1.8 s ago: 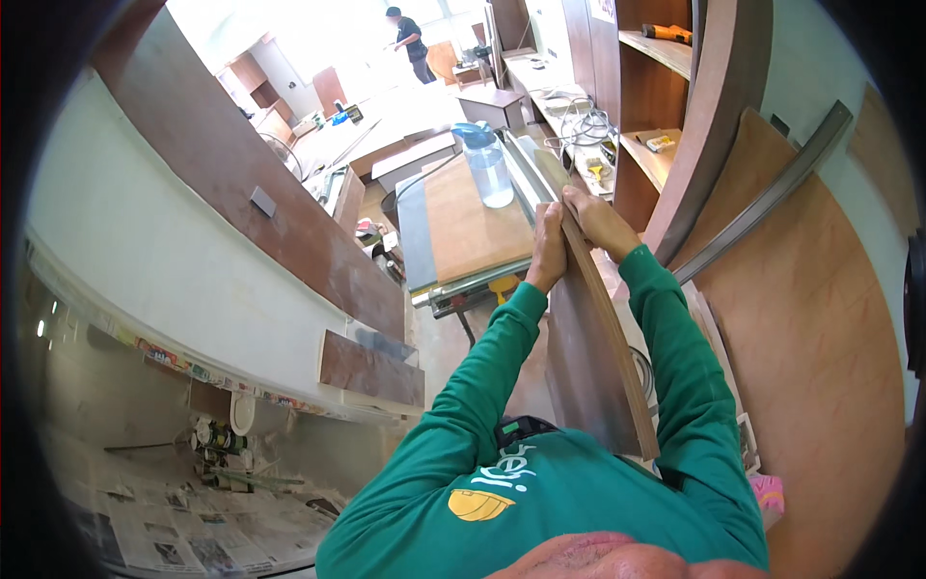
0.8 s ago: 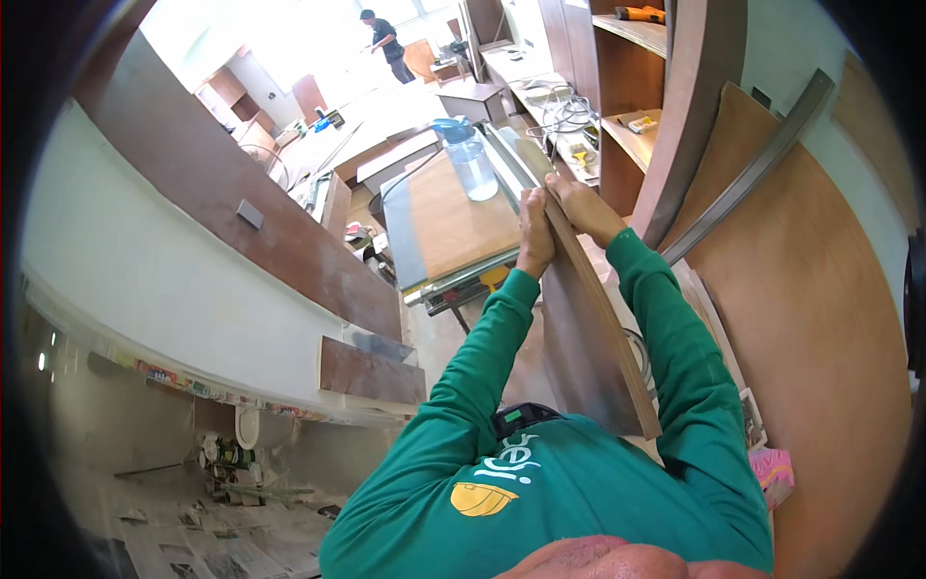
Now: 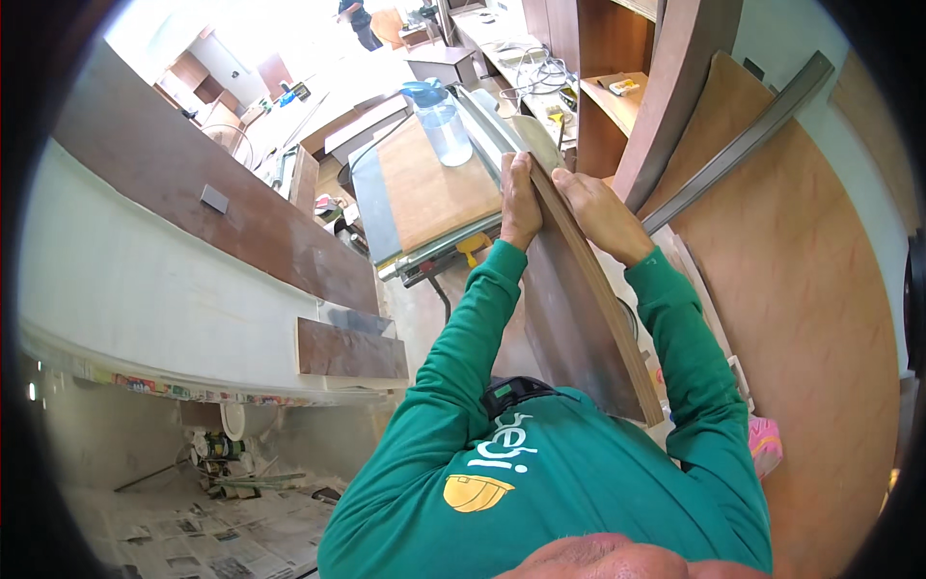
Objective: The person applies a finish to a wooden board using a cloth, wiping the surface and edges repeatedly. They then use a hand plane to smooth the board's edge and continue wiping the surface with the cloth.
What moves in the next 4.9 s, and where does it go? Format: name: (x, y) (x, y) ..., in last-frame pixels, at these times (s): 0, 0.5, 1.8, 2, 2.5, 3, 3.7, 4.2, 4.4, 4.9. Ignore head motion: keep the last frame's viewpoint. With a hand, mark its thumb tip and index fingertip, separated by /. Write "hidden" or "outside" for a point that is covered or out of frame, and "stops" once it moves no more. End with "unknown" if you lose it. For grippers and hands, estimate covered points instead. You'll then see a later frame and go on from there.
dark brown wooden board: (574, 287) (567, 296) (540, 299) (527, 298) (499, 295) (569, 307) (570, 294) (581, 323) (580, 323) (584, 305)
wooden hand plane: (543, 151) (569, 193) (641, 361) (634, 369) (741, 433) (593, 491) (550, 522) (544, 537) (539, 555) (640, 566)
left hand: (517, 156)/(529, 168) (507, 151)/(523, 170) (490, 146)/(505, 156) (487, 144)/(506, 157) (470, 131)/(492, 152) (505, 131)/(524, 142) (506, 129)/(524, 135) (511, 140)/(525, 147) (510, 142)/(534, 152) (516, 144)/(536, 141)
right hand: (560, 170)/(558, 189) (589, 215)/(585, 243) (660, 409)/(655, 404) (661, 427)/(654, 411) (738, 468)/(704, 445) (562, 503)/(573, 496) (522, 530)/(536, 522) (507, 546)/(516, 540) (504, 558)/(512, 554) (594, 560)/(602, 546)

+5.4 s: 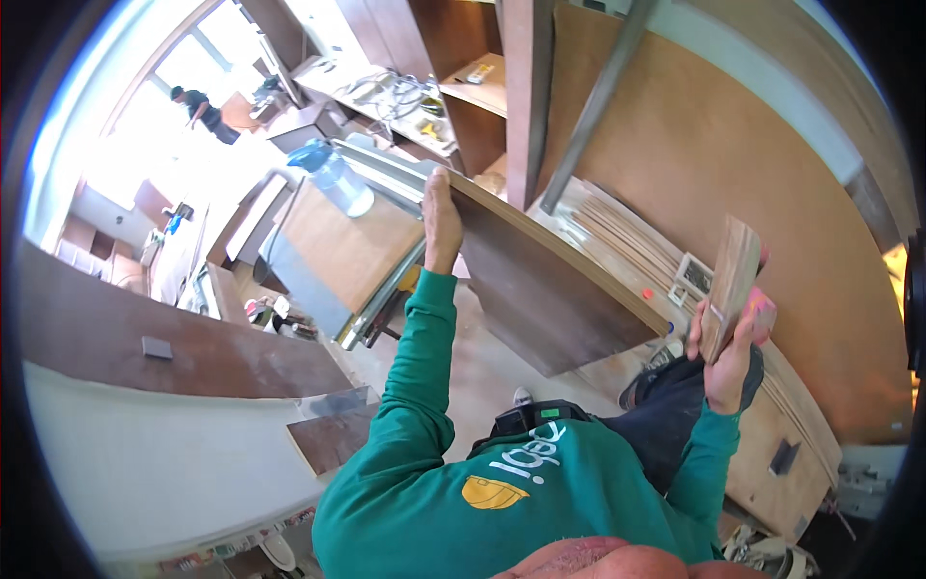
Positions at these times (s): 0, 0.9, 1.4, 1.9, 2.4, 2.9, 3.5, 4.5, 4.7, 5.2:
wooden hand plane: (729, 287) (605, 172) (617, 185) (596, 171) (581, 181) (590, 185) (571, 175) stops
left hand: (431, 173)/(448, 177) (624, 160)/(593, 123) (633, 174)/(603, 128) (613, 155)/(582, 114) (596, 165)/(569, 124) (605, 174)/(581, 127) (582, 165)/(556, 118) (583, 169)/(545, 129) (576, 174)/(534, 137) (584, 172)/(549, 132)
right hand: (751, 313)/(702, 305) (632, 205)/(629, 185) (632, 199)/(629, 198) (631, 200)/(638, 178) (676, 177)/(673, 173) (599, 202)/(596, 196) (672, 196)/(668, 192) (646, 223)/(658, 226) (648, 227)/(652, 232) (664, 245)/(658, 245)

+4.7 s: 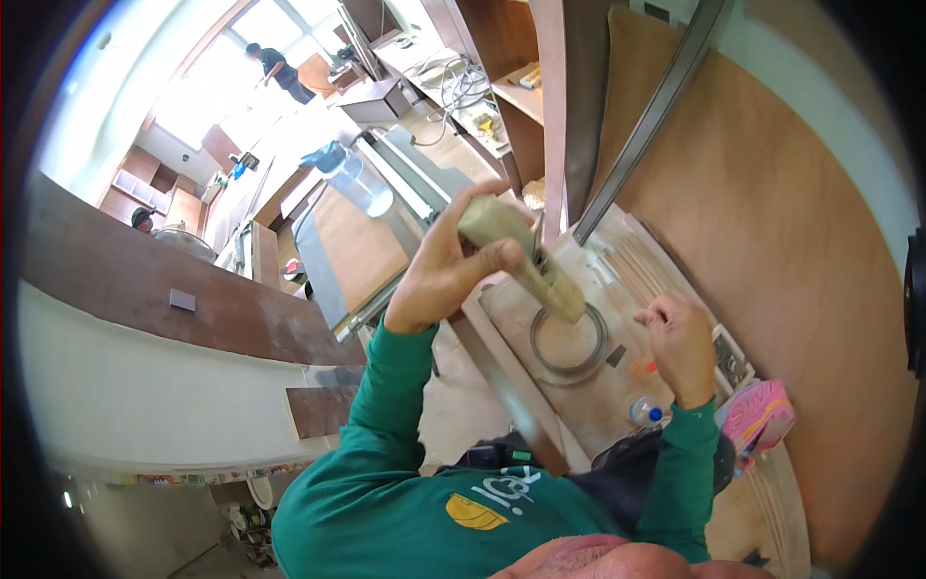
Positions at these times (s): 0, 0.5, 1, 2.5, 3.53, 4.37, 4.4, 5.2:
wooden hand plane: (525, 259) (539, 249) (561, 238) (689, 212) (710, 278) hidden hidden hidden
left hand: (526, 249)/(506, 186) (549, 242)/(529, 179) (569, 223)/(539, 167) (692, 234)/(687, 181) (715, 298)/(720, 275) (703, 280)/(707, 261) (703, 280)/(707, 261) (704, 270)/(708, 257)
right hand: (650, 309)/(655, 315) (672, 329)/(667, 325) (672, 310)/(679, 318) (635, 333)/(647, 338) (730, 276)/(713, 274) (713, 296)/(711, 261) stops

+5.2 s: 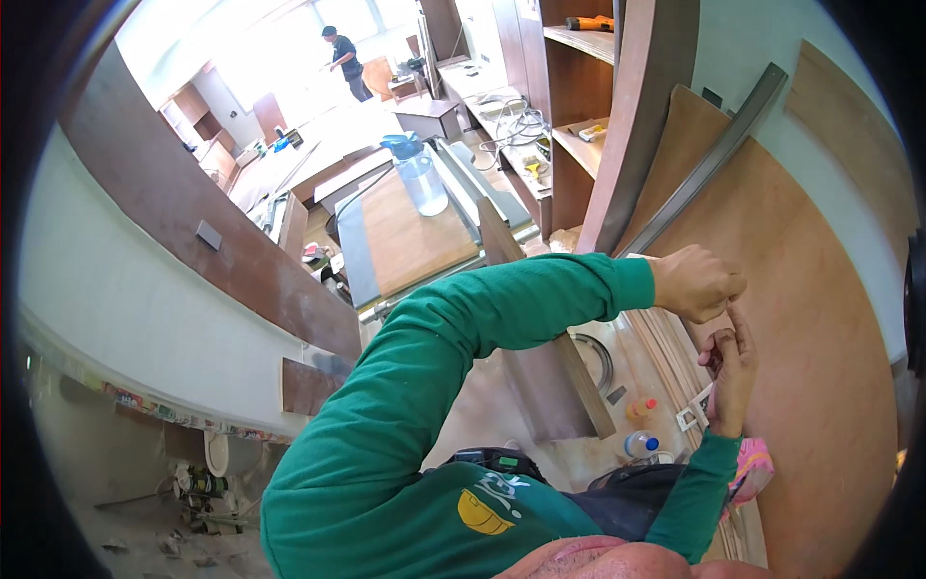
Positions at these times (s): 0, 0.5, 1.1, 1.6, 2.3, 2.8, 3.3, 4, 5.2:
wooden hand plane: hidden hidden hidden hidden hidden hidden (686, 300) (696, 313) (707, 322)
left hand: (719, 306)/(723, 296) (723, 296)/(723, 285) (721, 316)/(730, 306) (729, 325)/(734, 313) (727, 322)/(734, 310) (717, 298)/(718, 286) (747, 299)/(737, 291) (758, 295)/(749, 290) (756, 262)/(745, 274)
right hand: (723, 328)/(726, 304) (729, 328)/(728, 310) (745, 320)/(743, 307) (727, 337)/(726, 314) (720, 343)/(729, 315) (722, 332)/(738, 308) (721, 319)/(721, 303) (737, 331)/(733, 316) (678, 340)/(685, 329)

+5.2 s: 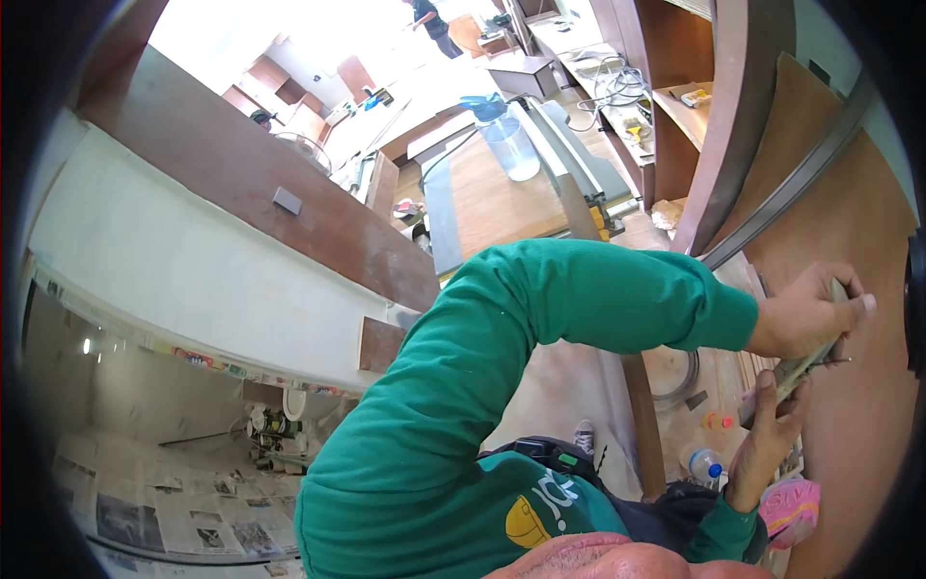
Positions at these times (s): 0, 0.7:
wooden hand plane: (803, 362) (787, 376)
left hand: (868, 305)/(854, 312) (832, 300)/(838, 290)
right hand: (768, 375)/(778, 359) (771, 387)/(757, 372)

